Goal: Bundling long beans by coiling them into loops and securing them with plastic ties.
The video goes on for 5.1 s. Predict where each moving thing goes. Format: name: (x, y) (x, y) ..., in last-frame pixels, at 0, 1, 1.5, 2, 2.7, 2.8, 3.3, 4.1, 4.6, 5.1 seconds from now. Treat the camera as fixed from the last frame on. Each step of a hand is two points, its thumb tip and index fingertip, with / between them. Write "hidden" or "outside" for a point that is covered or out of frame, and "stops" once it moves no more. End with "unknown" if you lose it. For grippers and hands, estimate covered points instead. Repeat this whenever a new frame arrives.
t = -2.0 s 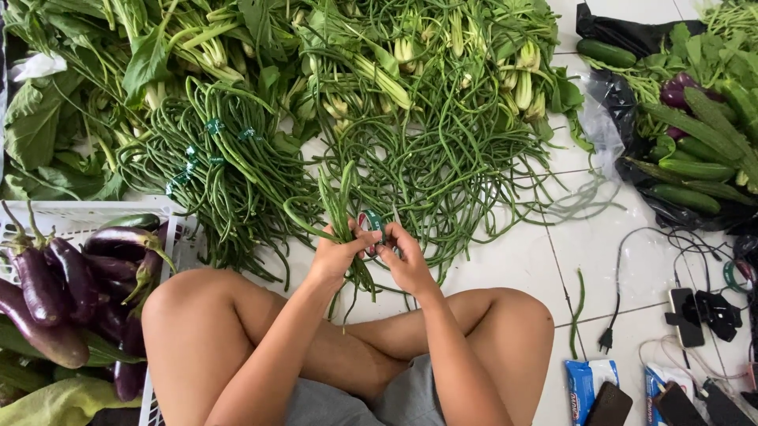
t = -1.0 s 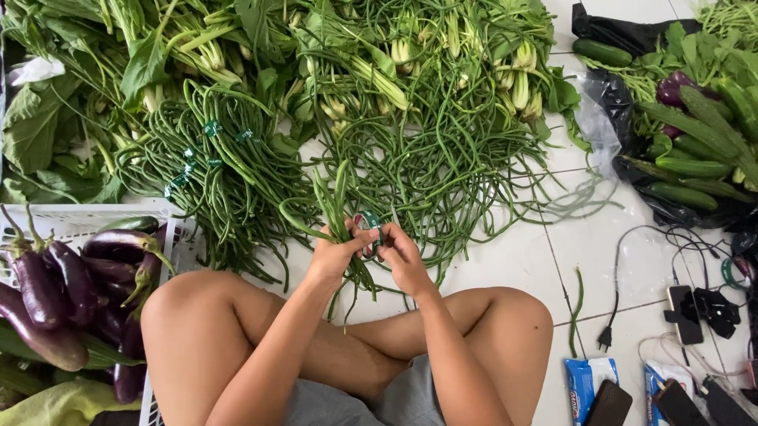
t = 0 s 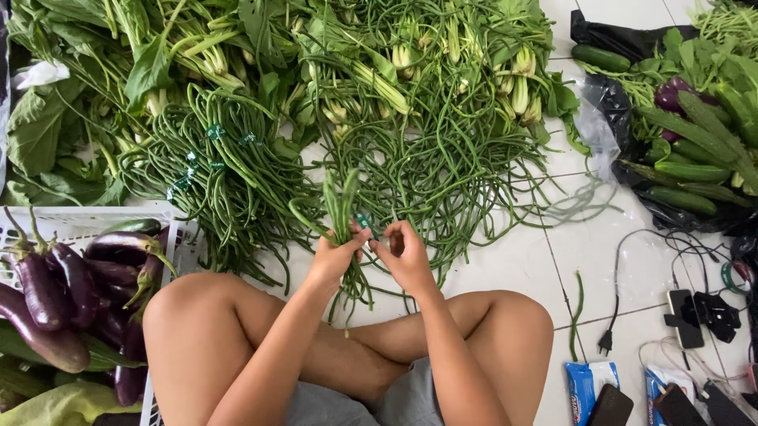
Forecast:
looped bunch of long beans: (341, 231) (352, 233) (350, 237) (347, 237) (346, 235) (345, 234) (329, 232) (354, 239) (362, 238) (369, 237)
roll of green printed tape: (362, 227) (371, 234) (368, 234) (366, 231) (365, 230) (363, 229) (368, 215) (357, 260) (360, 269) (361, 267)
left hand: (369, 230)/(363, 234) (375, 239)/(373, 242) (375, 236)/(369, 240) (375, 234)/(368, 239) (374, 233)/(367, 238) (373, 230)/(368, 237) (350, 212)/(341, 224) (345, 261)/(335, 236) (353, 264)/(346, 249) (363, 272)/(357, 251)
right hand: (371, 244)/(383, 239) (384, 242)/(385, 246) (379, 238)/(386, 246) (387, 242)/(383, 244) (382, 240)/(383, 244) (385, 236)/(383, 242) (422, 227)/(419, 231) (367, 255)/(368, 260) (360, 250)/(361, 255) (361, 250)/(362, 254)

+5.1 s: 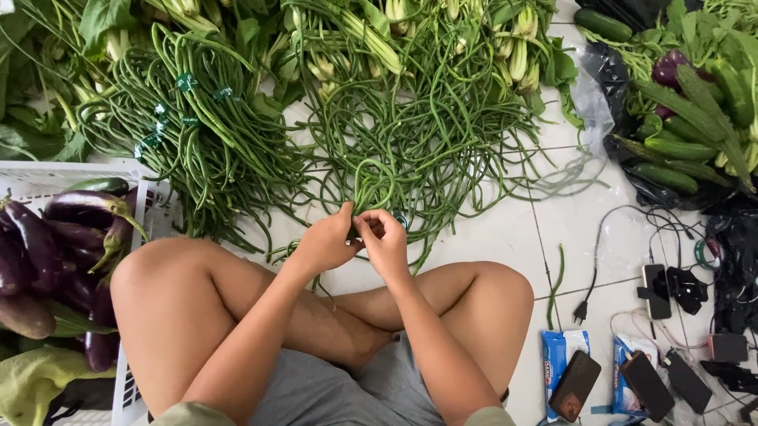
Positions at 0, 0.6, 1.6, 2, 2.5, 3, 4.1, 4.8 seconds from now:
looped bunch of long beans: (364, 206) (368, 199) (374, 199) (392, 229) (411, 274) (403, 268) (362, 220) (365, 204)
roll of green printed tape: (354, 237) (369, 226) (376, 232) (387, 250) (407, 230) (411, 215) (395, 221) (384, 219)
left hand: (355, 242)/(350, 220) (359, 214)/(354, 201) (376, 213)/(363, 200) (397, 248)/(391, 237) (410, 288)/(418, 270) (405, 279)/(416, 253) (375, 226)/(372, 238) (358, 193)/(367, 205)
right hand: (354, 219)/(356, 223) (376, 208)/(364, 214) (378, 218)/(378, 209) (384, 223)/(380, 211) (412, 221)/(399, 228) (420, 199)/(405, 197) (395, 226)/(393, 234) (393, 227)/(384, 229)

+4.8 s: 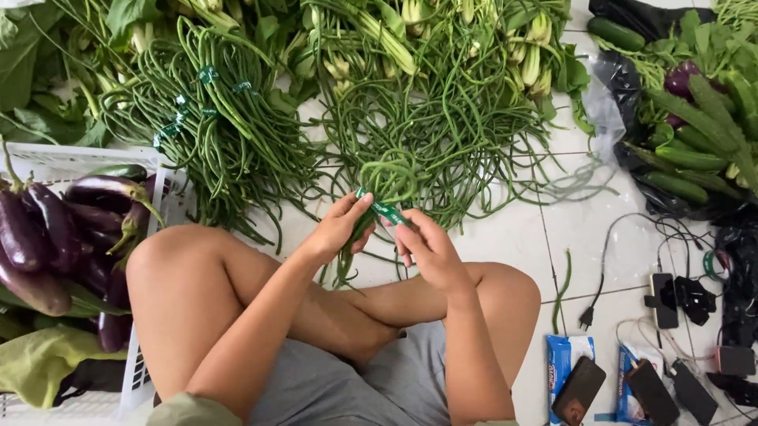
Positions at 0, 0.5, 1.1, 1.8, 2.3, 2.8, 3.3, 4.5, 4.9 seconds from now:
looped bunch of long beans: (372, 204) (366, 201) (342, 187) (324, 181) (316, 178) (321, 182) (327, 184) (342, 174) (366, 185)
roll of green printed tape: (392, 218) (380, 220) (365, 211) (339, 195) (346, 195) (357, 199) (362, 200) hidden hidden
scissors with dark handles: (403, 214) (403, 214) (403, 214) (397, 219) (354, 238) (354, 229) (356, 228) (394, 221) (398, 224)
left hand: (366, 192)/(374, 205) (362, 195)/(366, 213) (339, 183)/(342, 200) (325, 172)/(315, 181) (313, 174)/(320, 188) (320, 180)/(328, 191) (323, 183)/(331, 192) (323, 165)/(345, 181) (351, 180)/(354, 182)
right hand: (400, 226)/(391, 228) (391, 223)/(385, 223) (404, 203)/(403, 210) (399, 223)/(401, 231) (361, 225)/(350, 255) (368, 220)/(349, 249) (370, 220)/(351, 249) (399, 231)/(411, 241) (377, 215)/(377, 196)

